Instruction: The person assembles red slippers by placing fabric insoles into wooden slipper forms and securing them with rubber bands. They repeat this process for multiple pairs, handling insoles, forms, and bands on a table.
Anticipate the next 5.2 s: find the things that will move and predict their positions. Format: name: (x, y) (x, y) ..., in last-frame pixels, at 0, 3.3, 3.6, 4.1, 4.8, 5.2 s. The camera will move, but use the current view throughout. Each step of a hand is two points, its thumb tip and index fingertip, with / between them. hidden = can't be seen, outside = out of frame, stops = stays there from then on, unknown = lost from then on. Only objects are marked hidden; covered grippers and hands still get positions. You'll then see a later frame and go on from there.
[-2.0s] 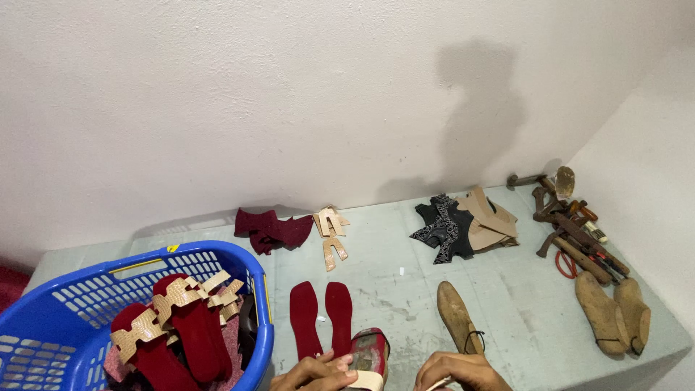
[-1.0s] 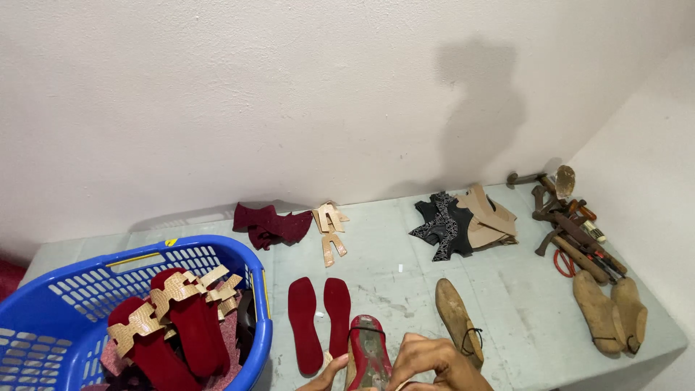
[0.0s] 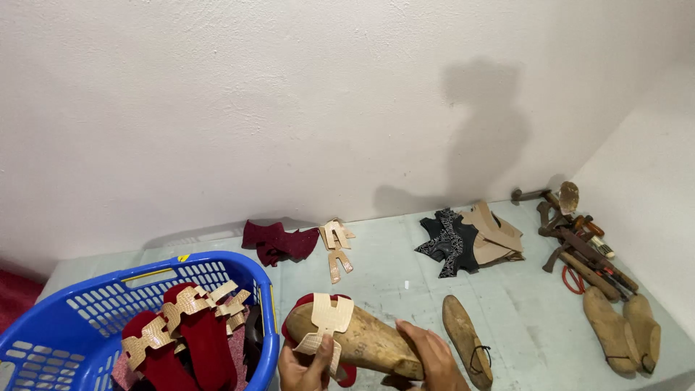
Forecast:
red slipper with beige strap: (329, 324) (368, 351) (378, 358) (346, 352) (339, 352) (290, 378)
wooden shoe form: (364, 339) (367, 377) (369, 383) (359, 383) (350, 379) (331, 359)
black rubber band: hidden hidden (412, 365) (395, 382) (410, 354) (378, 330)
left hand: (328, 338)/(313, 317) (348, 378)/(346, 364) (334, 355)/(334, 331) (324, 345)/(327, 330) (285, 380)/(294, 340) outside/(293, 365)
right hand: (391, 373)/(404, 322) (405, 358)/(426, 301) (461, 333)/(440, 322) (410, 372)/(393, 366) (421, 344)/(421, 340) (383, 375)/(375, 328)

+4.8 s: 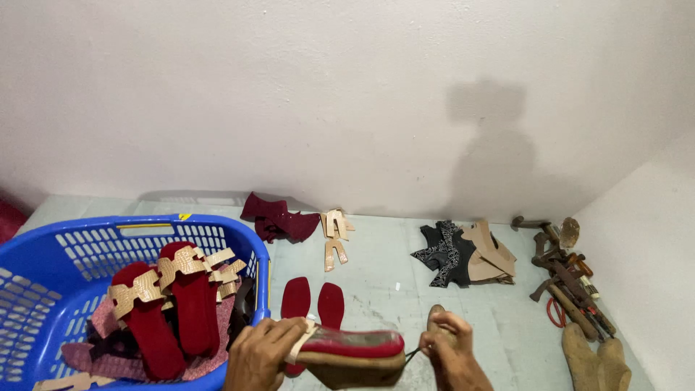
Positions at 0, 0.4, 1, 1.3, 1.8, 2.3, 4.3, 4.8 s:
red slipper with beige strap: (342, 342) (287, 357) (306, 337) (315, 312) (315, 294) (370, 323) (340, 365) outside
wooden shoe form: (350, 370) (330, 347) (347, 346) (344, 337) (377, 355) (468, 336) hidden hidden
black rubber band: (410, 356) (382, 327) hidden hidden hidden hidden hidden hidden
left hand: (284, 360)/(300, 321) outside/(291, 345) (266, 322)/(295, 332) (320, 324)/(325, 300) (313, 280)/(316, 264) (369, 304)/(369, 306) outside outside
right hand: (423, 349)/(425, 345) (384, 372)/(385, 326) (366, 361)/(368, 336) (350, 375)/(368, 347) (412, 388)/(413, 373) (468, 363)/(490, 370) unknown

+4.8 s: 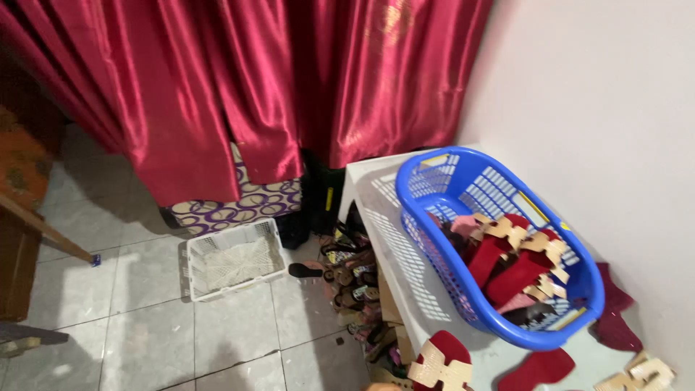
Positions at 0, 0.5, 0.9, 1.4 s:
red slipper with beige strap: (440, 367) (394, 316) (557, 256) outside
left hand: (393, 387)/outside (373, 346)/(375, 334) (359, 306)/(361, 304) (397, 237)/(393, 247)

